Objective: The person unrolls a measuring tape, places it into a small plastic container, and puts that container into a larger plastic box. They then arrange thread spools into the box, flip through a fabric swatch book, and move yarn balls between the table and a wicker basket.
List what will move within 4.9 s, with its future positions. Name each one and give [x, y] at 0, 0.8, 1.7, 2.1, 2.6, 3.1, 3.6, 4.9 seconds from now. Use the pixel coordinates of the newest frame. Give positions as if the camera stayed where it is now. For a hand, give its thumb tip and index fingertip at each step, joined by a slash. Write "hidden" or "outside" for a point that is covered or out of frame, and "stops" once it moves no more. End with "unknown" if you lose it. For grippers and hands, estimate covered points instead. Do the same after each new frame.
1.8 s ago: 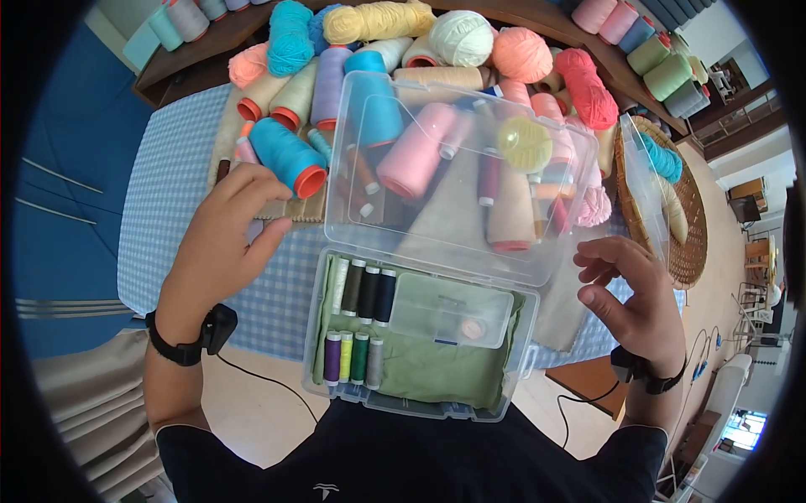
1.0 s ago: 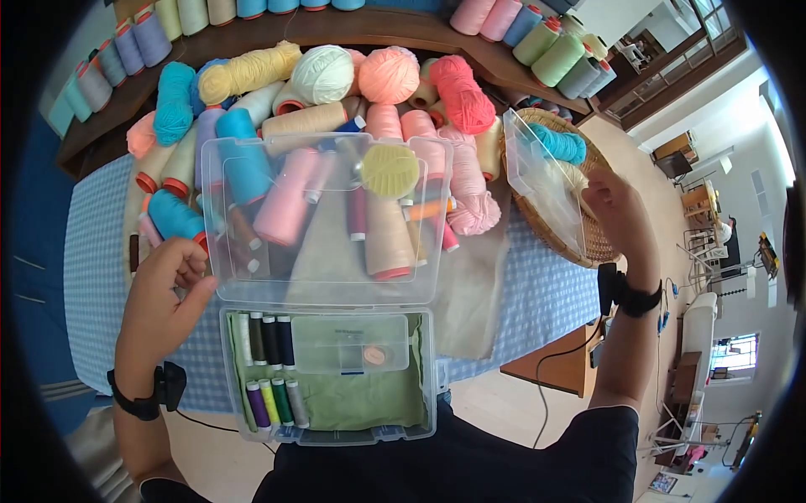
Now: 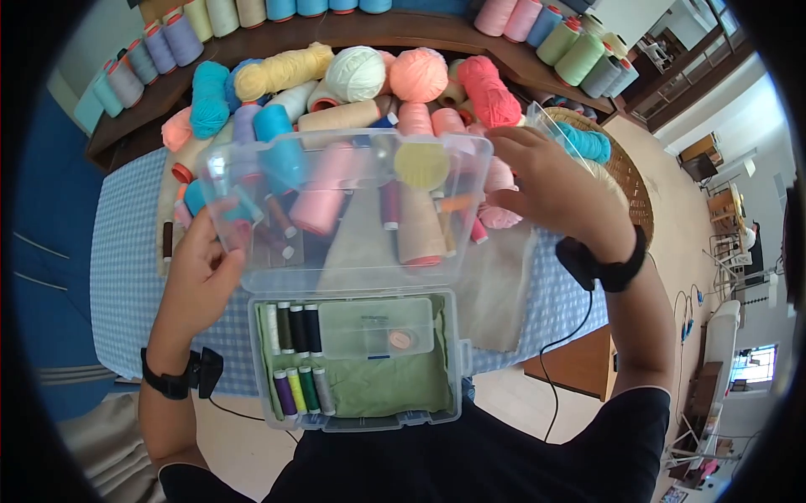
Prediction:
large clear plastic box with hinged lid: [350, 299] [337, 299] [336, 300] [332, 302] [327, 305] [326, 299] [321, 303] [363, 312]
clear plastic divider tray: [554, 136] [554, 136] [567, 171] [563, 171] [566, 168] [322, 371] [323, 364] [361, 362]
small yellow yarn ball: [422, 163] [450, 169] [591, 222] [590, 221] [642, 262] [421, 398] [440, 386] [440, 386]
left hand: [241, 254]/[236, 198] [218, 263]/[216, 225] [211, 264]/[209, 223] [210, 266]/[206, 229] [214, 264]/[214, 232] [212, 270]/[213, 243] [220, 285]/[211, 241] [243, 304]/[250, 285]
right hand: [501, 188]/[489, 148] [460, 188]/[444, 142] [599, 201]/[598, 190] [593, 198]/[595, 194] [637, 215]/[639, 211] [400, 384]/[394, 378] [391, 378]/[385, 365] [461, 337]/[463, 326]

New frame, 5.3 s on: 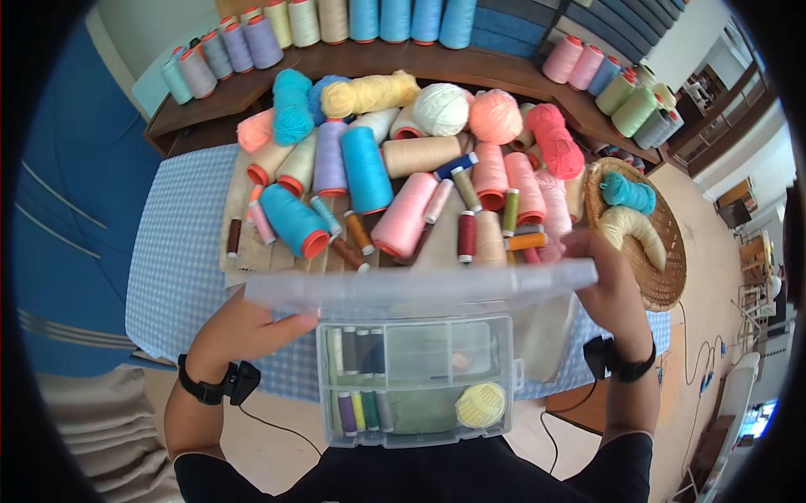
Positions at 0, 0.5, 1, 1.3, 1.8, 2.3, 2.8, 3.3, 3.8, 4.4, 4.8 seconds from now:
olive green thread spool: [510, 211] [540, 226] [582, 249] [467, 363] stops
grey thread spool: [529, 230] hidden hidden hidden hidden hidden hidden [531, 330] [489, 368] stops
bright orange thread spool: [526, 241] [526, 241] [526, 241] [526, 241] hidden hidden hidden [557, 324] [514, 371] [526, 352] [557, 346]
hot pink thread spool: [533, 255] [533, 255] [533, 255] [533, 255] hidden hidden hidden [566, 339] [538, 351] [503, 363] [514, 367]
amber thread spool: [359, 233] [359, 233] [359, 233] [359, 233] [359, 233] hidden hidden hidden hidden [402, 321] [430, 340]
reddish brown thread spool: [349, 255] [349, 255] [349, 255] [349, 255] [349, 255] hidden hidden hidden hidden [398, 339] [429, 352]
left hand: [313, 323]/[319, 303] [314, 296]/[320, 286] [312, 290]/[320, 265] [301, 273]/[315, 261] [309, 250]/[323, 216] [332, 245]/[361, 223] [344, 243]/[362, 226] [340, 240]/[350, 222] [302, 232]/[322, 207] [401, 351]/[419, 297] [428, 366]/[447, 326]
right hand: [561, 271]/[562, 249] [514, 234]/[501, 208] [600, 251]/[603, 236] [496, 354]/[492, 345] [530, 272]/[532, 229] [524, 269]/[516, 246] [534, 251]/[532, 232] [539, 344]/[543, 321] [519, 370]/[510, 357] [512, 354]/[521, 337] [527, 366]/[542, 335]

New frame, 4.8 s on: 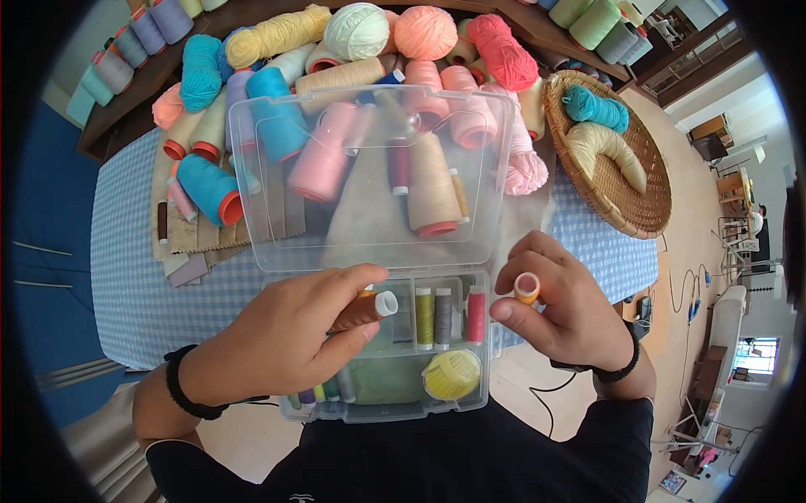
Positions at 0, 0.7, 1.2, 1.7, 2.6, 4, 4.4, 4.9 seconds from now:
large clear plastic box with hinged lid: [382, 279] [382, 279] [382, 279] [380, 276] [383, 336] [359, 279] [361, 271] [347, 270]
bright orange thread spool: [526, 288] [453, 311] stops
amber thread spool: [363, 297] [349, 306] [340, 312] [331, 313] stops
reddish brown thread spool: [365, 311] [372, 310] [387, 335] [374, 317] stops
golden yellow thread spool: [460, 196] [460, 196] [460, 196] [460, 196] hidden [383, 48] [591, 153] [392, 297]
royal blue thread spool: [388, 82] [388, 82] [388, 82] [388, 82] [388, 82] [364, 67] [478, 210] [384, 326]
khaki thread spool: [393, 116] [393, 116] [393, 116] [393, 116] [393, 116] hidden [548, 202] [463, 263]
left hand: [366, 329]/[381, 276] [376, 336]/[386, 287] [356, 337]/[360, 285] [332, 321]/[328, 272] [255, 357]/[275, 297] [228, 235]/[241, 227] [233, 230]/[217, 157] [338, 391]/[353, 368]
right hand: [490, 318]/[505, 276] [440, 343]/[439, 293] [429, 330]/[403, 324] [522, 112]/[516, 90] [470, 214]/[450, 150] [399, 85]/[363, 25] [596, 286]/[520, 60] [411, 340]/[355, 260]

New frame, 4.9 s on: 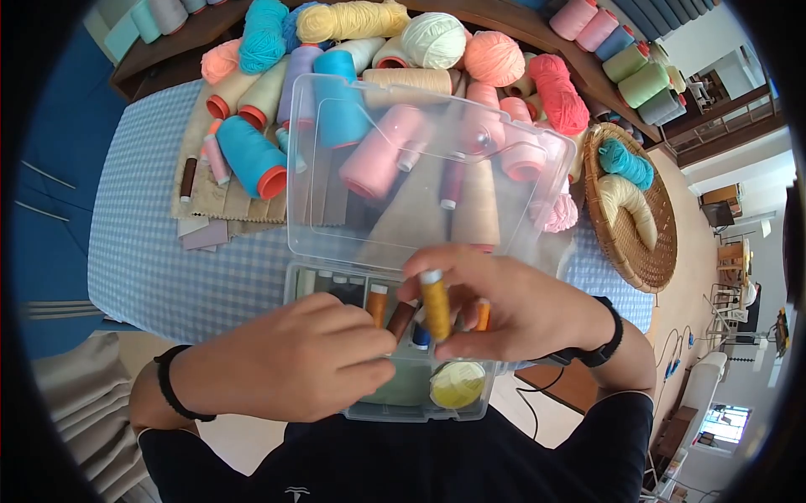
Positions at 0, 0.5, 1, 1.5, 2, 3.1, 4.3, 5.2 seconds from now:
golden yellow thread spool: [436, 307] [437, 281] [457, 323] [437, 341] [344, 318] [351, 312] stops
khaki thread spool: [521, 287] [455, 308] [408, 321] stops
neon coral thread spool: [214, 127] [214, 127] [214, 127] [214, 127] [214, 127] [214, 132] [313, 305] [313, 305]
pink thread spool: [217, 160] [217, 160] [217, 160] [217, 160] [217, 160] hidden [313, 323] [296, 301]
left hand: [360, 389]/[382, 369] [355, 385]/[387, 358] [365, 375]/[399, 347] [348, 375]/[371, 343] [295, 310]/[293, 285] [219, 149]/[223, 128] [306, 255]/[316, 216] [193, 186]/[191, 160]
right hand: [443, 350]/[411, 266] [430, 333]/[438, 241] [458, 362]/[450, 272] [450, 378]/[417, 304] [360, 358]/[349, 283] [530, 166]/[525, 124] [525, 214]/[529, 125] [527, 231]/[538, 129]

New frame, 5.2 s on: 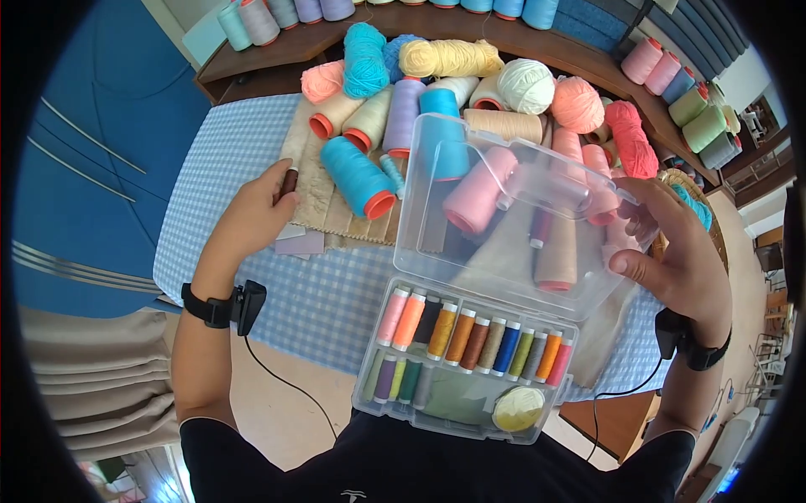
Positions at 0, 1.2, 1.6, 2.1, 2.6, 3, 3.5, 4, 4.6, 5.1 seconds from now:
large clear plastic box with hinged lid: [485, 302] [474, 352] [491, 355] [501, 351] [525, 311] [500, 306] [483, 304] stops
dark brown thread spool: [288, 184] hidden [423, 323] stops
light blue thread spool: [393, 175] [393, 175] [422, 170] [462, 165] [505, 161] [255, 116] hidden hidden hidden [384, 386]
pale pink thread spool: [511, 189] [511, 189] [511, 189] [511, 189] [521, 182] [298, 148] [382, 365] hidden hidden [369, 382]
maroon thread spool: [539, 224] [539, 224] [539, 224] [539, 224] [539, 224] [539, 224] hidden hidden [669, 216] hidden
left hand: [294, 196]/[292, 170] [349, 197]/[345, 181] [394, 208]/[413, 186] [467, 190]/[478, 169] [525, 187]/[527, 168] [302, 133]/[310, 88] [386, 386]/[388, 362] [417, 405]/[442, 391] [392, 400]/[396, 383] [366, 293]/[367, 253]
right hand: [606, 273]/[620, 184] [619, 399]/[607, 347] [604, 431]/[597, 360] [624, 421]/[609, 341] [707, 308]/[629, 249] [591, 244]/[575, 210] [561, 237]/[552, 181] [586, 188]/[574, 162] [698, 231]/[653, 228] [444, 406]/[438, 391]

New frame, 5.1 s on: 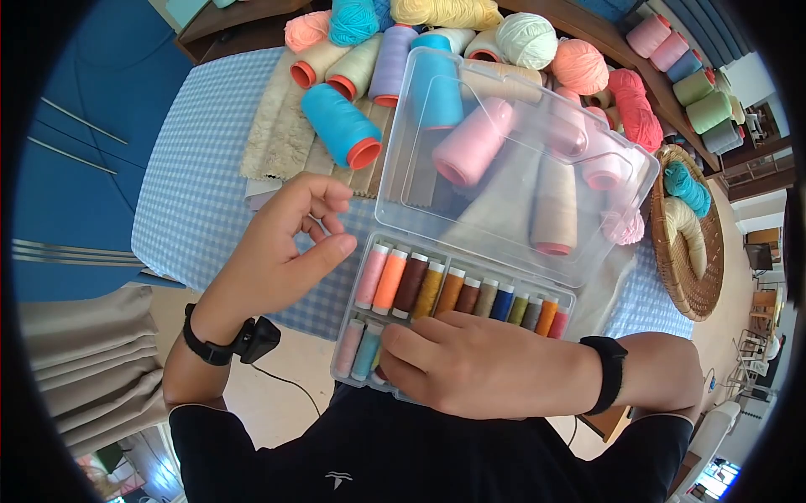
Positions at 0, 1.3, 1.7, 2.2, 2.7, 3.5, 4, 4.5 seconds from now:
large clear plastic box with hinged lid: [476, 264] [454, 321] [454, 338] [530, 141] [532, 129] [530, 131] [535, 130] [524, 131]
clear plastic divider tray: [456, 321] [456, 321] [454, 341] [534, 141] [535, 129] [534, 131] [524, 131] [524, 131]
small yellow yarn ball: [511, 381] [511, 381] [511, 381] [613, 205] [600, 184] stops
olive green thread spool: [518, 311] [518, 311] [518, 311] [593, 117] [580, 107] stops
grey thread spool: [531, 316] [531, 316] [531, 316] [609, 126] [595, 115] [592, 116] stops
bright orange thread spool: [545, 318] [545, 318] [545, 318] [623, 131] [608, 120] stops
hot pink thread spool: [558, 324] [558, 324] [558, 324] [638, 143] [623, 129] stops
amber thread spool: [448, 292] [448, 292] [448, 292] [514, 83] [510, 77] [505, 80] stops
reddish brown thread spool: [467, 298] [467, 298] [467, 298] [537, 93] [530, 87] stops
golden yellow thread spool: [428, 289] [428, 289] [428, 289] [494, 75] [495, 70] [489, 73] stops
royal blue thread spool: [501, 304] [501, 304] [501, 304] [575, 107] [564, 98] [561, 99] stops
khaki thread spool: [485, 299] [485, 299] [485, 299] [558, 99] [549, 91] [545, 93] stops
neon coral thread spool: [389, 280] [389, 280] [389, 280] [443, 61] [449, 56] [446, 61] stops
pink thread spool: [371, 275] [371, 275] [371, 275] [419, 57] [429, 50] [423, 57] [418, 61] [418, 61]
dark brown thread spool: [409, 284] [409, 284] [409, 284] [470, 65] [473, 62] [467, 67] stops
light blue thread spool: [365, 352] [365, 352] [365, 352] [429, 139] [447, 118] hidden hidden hidden
pale pink thread spool: [349, 347] [349, 347] [349, 347] [403, 118] [422, 107] hidden hidden hidden
maroon thread spool: hidden [383, 359] [383, 359] [465, 145] [509, 144] [569, 172] stops
left hand: [345, 249]/[347, 204] [340, 315]/[361, 269] [348, 383]/[364, 293] [428, 139]/[420, 69] [452, 208]/[487, 108] [430, 200]/[490, 138] [433, 218]/[487, 161] [445, 212]/[459, 173]
right hand: [431, 379]/[425, 362] [573, 400]/[591, 348] [544, 388]/[556, 339] [650, 183]/[636, 165] [637, 157]/[623, 142] [634, 161]/[624, 139] [589, 261]/[628, 180] [583, 248]/[609, 178]

